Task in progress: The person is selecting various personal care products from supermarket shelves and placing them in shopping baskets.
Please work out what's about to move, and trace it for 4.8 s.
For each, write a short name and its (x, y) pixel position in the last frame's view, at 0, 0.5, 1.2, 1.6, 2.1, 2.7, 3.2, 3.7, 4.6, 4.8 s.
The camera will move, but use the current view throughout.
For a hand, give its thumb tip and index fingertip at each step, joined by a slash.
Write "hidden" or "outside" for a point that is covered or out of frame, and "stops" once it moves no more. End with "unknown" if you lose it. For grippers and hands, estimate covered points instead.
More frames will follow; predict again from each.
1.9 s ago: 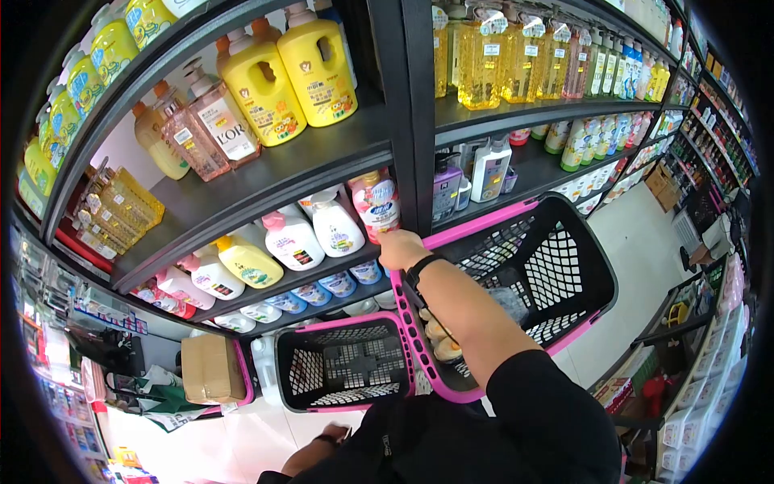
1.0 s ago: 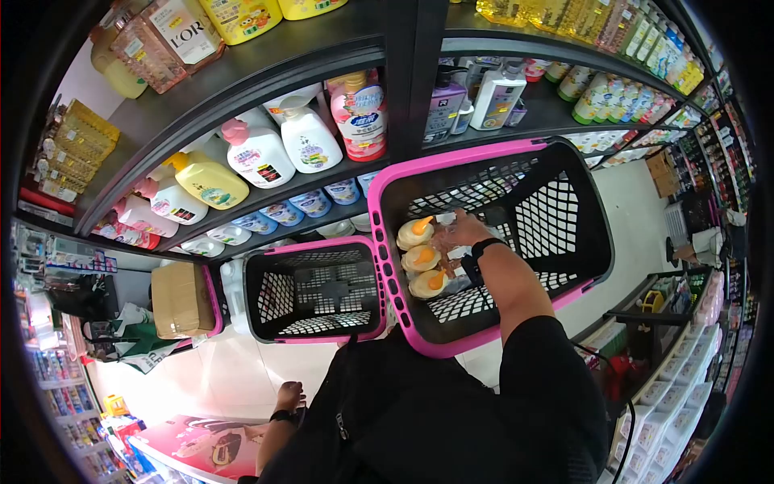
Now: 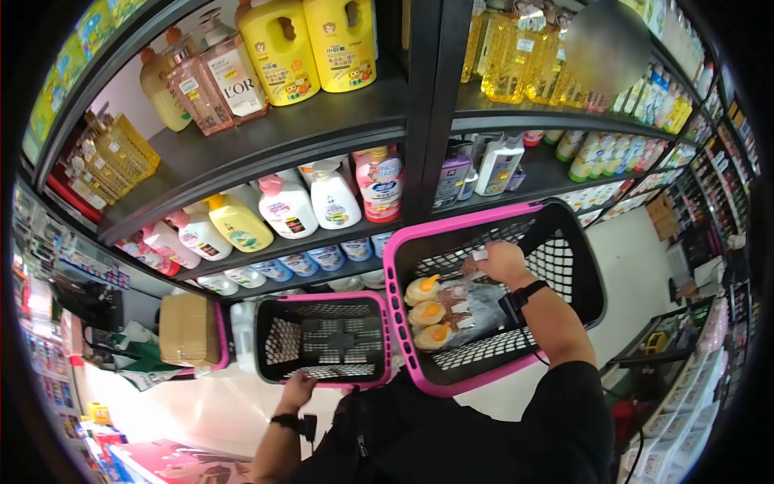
pink L'Oreal pump bottle with white label: (475, 264) (336, 291) (94, 236) (104, 185) (108, 171) (107, 173) (114, 172) stops
left hand: (315, 380)/(305, 373) (355, 328)/(330, 273) (123, 270)/(125, 237) (118, 211)/(122, 191) (130, 205)/(129, 189) (134, 209)/(131, 189) (136, 204)/(133, 186) (144, 220)/(123, 210) (250, 424)/(244, 424) (248, 381)/(241, 376)
right hand: (479, 264)/(489, 255) (389, 251)/(392, 239) (122, 263)/(118, 237) (121, 202)/(122, 171) (124, 198)/(132, 170) (121, 200)/(131, 172) (197, 289)/(192, 263) (428, 305)/(435, 298) (451, 288)/(462, 282) (459, 278)/(470, 268)

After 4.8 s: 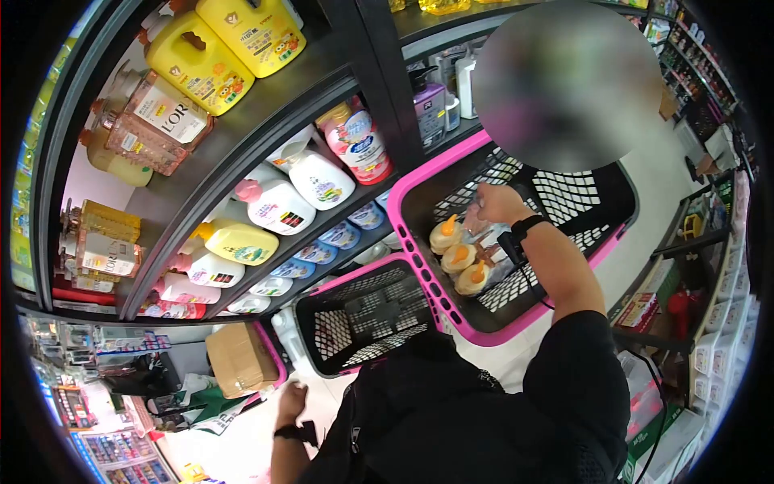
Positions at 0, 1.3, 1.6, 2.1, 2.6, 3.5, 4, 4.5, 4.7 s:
clear pink pump bottle with round sticker: (476, 215) (119, 364) (92, 338) (88, 292) (94, 278) stops
left hand: (306, 388)/(298, 385) (156, 370)/(139, 336) (127, 346)/(116, 320) (115, 301)/(107, 279) (120, 286)/(114, 268) (122, 283)/(119, 275) (177, 322)/(164, 316) (315, 414)/(316, 419) (313, 422)/(315, 425)
right hand: (476, 211)/(484, 197) (157, 366)/(138, 332) (118, 344)/(104, 311) (147, 344)/(132, 315) (349, 364)/(361, 352) (403, 383)/(412, 379) (386, 349)/(389, 331) (478, 245)/(484, 228) (482, 253)/(486, 239)

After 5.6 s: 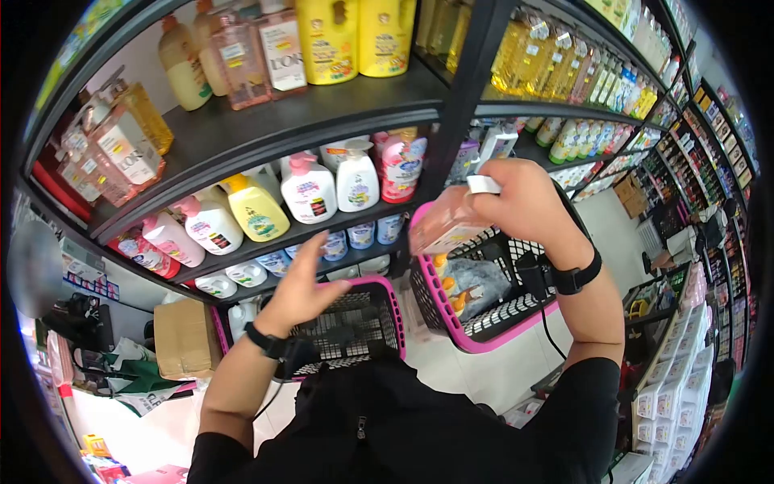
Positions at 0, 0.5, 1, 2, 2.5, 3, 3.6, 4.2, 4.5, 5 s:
pink L'Oreal pump bottle with white label: (450, 219) (134, 288) (67, 201) (84, 183) stops
pink L'Oreal pump bottle with white label: hidden hidden hidden hidden hidden hidden (469, 298) (475, 283) (496, 246) (268, 306)
left hand: (341, 289)/(321, 241) (180, 320)/(171, 282) (86, 219)/(78, 197) (97, 203)/(96, 181) (99, 202)/(98, 188) (140, 265)/(129, 258) (264, 438)/(262, 446) (262, 378)/(257, 374) (334, 305)/(327, 283) (279, 333)/(271, 297)
right hand: (476, 201)/(485, 189) (125, 285)/(119, 230) (193, 301)/(193, 265) (334, 346)/(343, 332) (338, 358)/(343, 348) (457, 291)/(463, 284) (471, 294)/(474, 291) (479, 282)/(485, 277) (505, 244)/(518, 237) (255, 309)/(273, 274)

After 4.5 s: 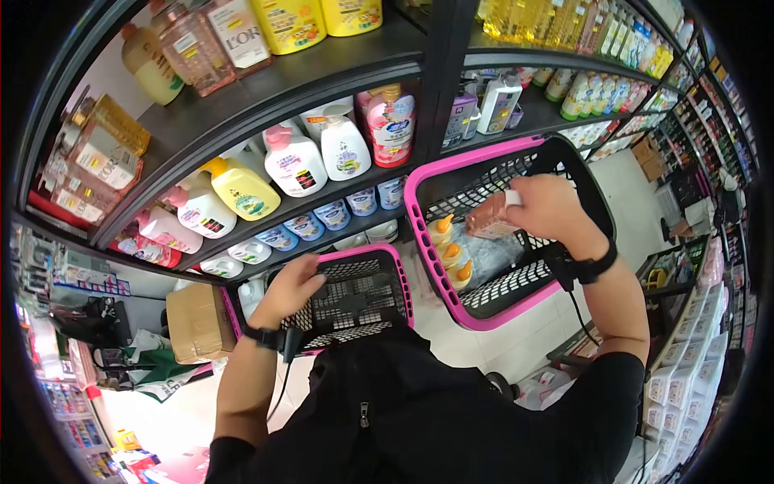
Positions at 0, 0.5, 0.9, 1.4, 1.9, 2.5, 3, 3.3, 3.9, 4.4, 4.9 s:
pink L'Oreal pump bottle with white label: (493, 215) (211, 308) (96, 291) (53, 251) (51, 234) (51, 239) (54, 236) (55, 234) (58, 232) (63, 220) (65, 222)
left hand: (321, 283)/(315, 260) (261, 319)/(250, 283) (133, 307)/(124, 273) (66, 262)/(53, 245) (71, 242)/(72, 219) (71, 242)/(74, 219) (71, 241)/(73, 221) (72, 241)/(74, 220) (76, 239)/(73, 220) (82, 234)/(76, 218) (89, 236)/(83, 229)
right hand: (504, 213)/(520, 204) (209, 307)/(220, 271) (113, 302)/(101, 261) (69, 255)/(66, 224) (65, 246)/(61, 215) (69, 250)/(58, 229) (84, 253)/(67, 233) (89, 253)/(71, 233) (96, 259)/(85, 228) (168, 280)/(160, 257) (333, 341)/(335, 333)

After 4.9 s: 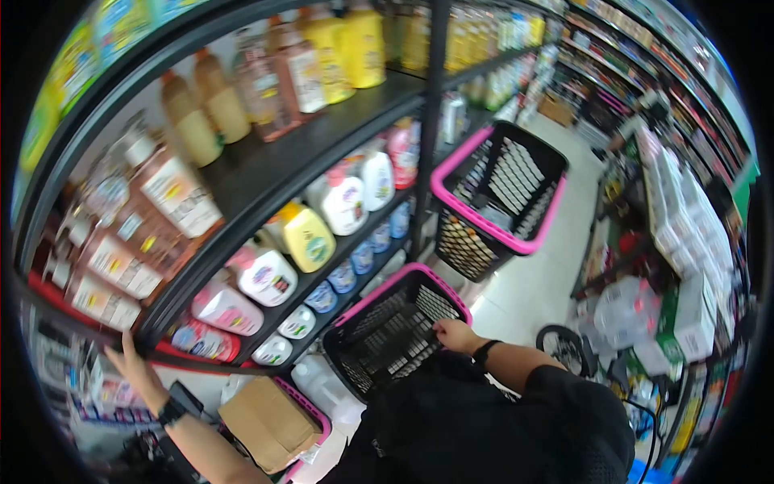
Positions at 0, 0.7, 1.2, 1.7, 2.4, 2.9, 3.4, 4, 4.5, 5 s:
cream Coati bottle with orange pump: hidden (478, 196) (453, 227) (450, 233) (495, 141) (448, 101) (341, 85) (294, 89) (284, 91) (280, 94)
left hand: (127, 334)/(112, 332) (403, 412)/(399, 415) (434, 417)/(436, 422) (457, 428)/(462, 431) (394, 335)/(382, 334) (448, 166)/(403, 122) (357, 134)/(311, 95) (317, 117)/(282, 98) (316, 128)/(271, 107) (312, 129)/(276, 106)
right hand: (438, 335)/(434, 329) (487, 177)/(483, 172) (461, 222)/(452, 208) (456, 236)/(451, 230) (495, 144)/(487, 134) (472, 75)/(449, 71) (368, 50)/(346, 55) (300, 52)/(294, 55) (315, 119)/(306, 97) (325, 115)/(321, 84)

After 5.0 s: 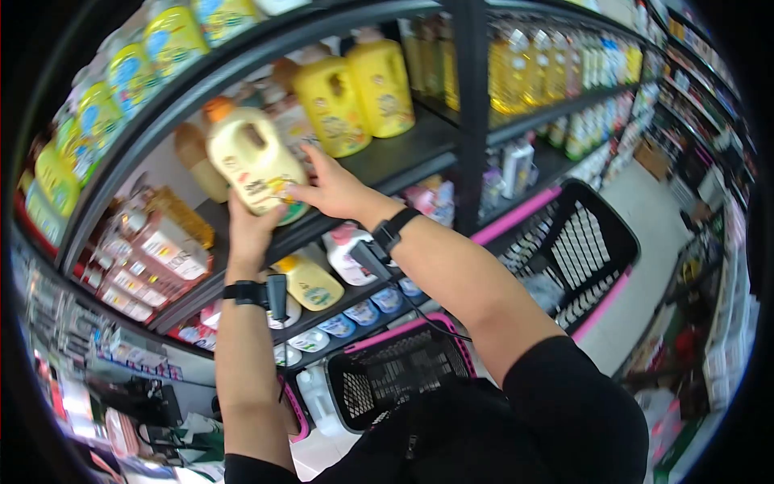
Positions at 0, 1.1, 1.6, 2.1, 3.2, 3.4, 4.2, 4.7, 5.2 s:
cream Coati bottle with orange pump: hidden (497, 314) (508, 301) (516, 255) (349, 128) (340, 125) (323, 125) stops
left hand: (284, 206)/(255, 175) (375, 465)/(367, 465) (406, 400)/(396, 397) (479, 335)/(467, 289) (249, 201)/(213, 189) (274, 201)/(237, 182) (277, 201)/(256, 183) (263, 204)/(238, 186) (331, 292)/(303, 273)
right hand: (297, 191)/(303, 148) (514, 319)/(504, 310) (525, 305)/(515, 295) (530, 238)/(513, 228) (357, 78)/(356, 92) (347, 79)/(344, 86) (329, 87)/(323, 82) (440, 158)/(442, 153) (526, 283)/(531, 286)

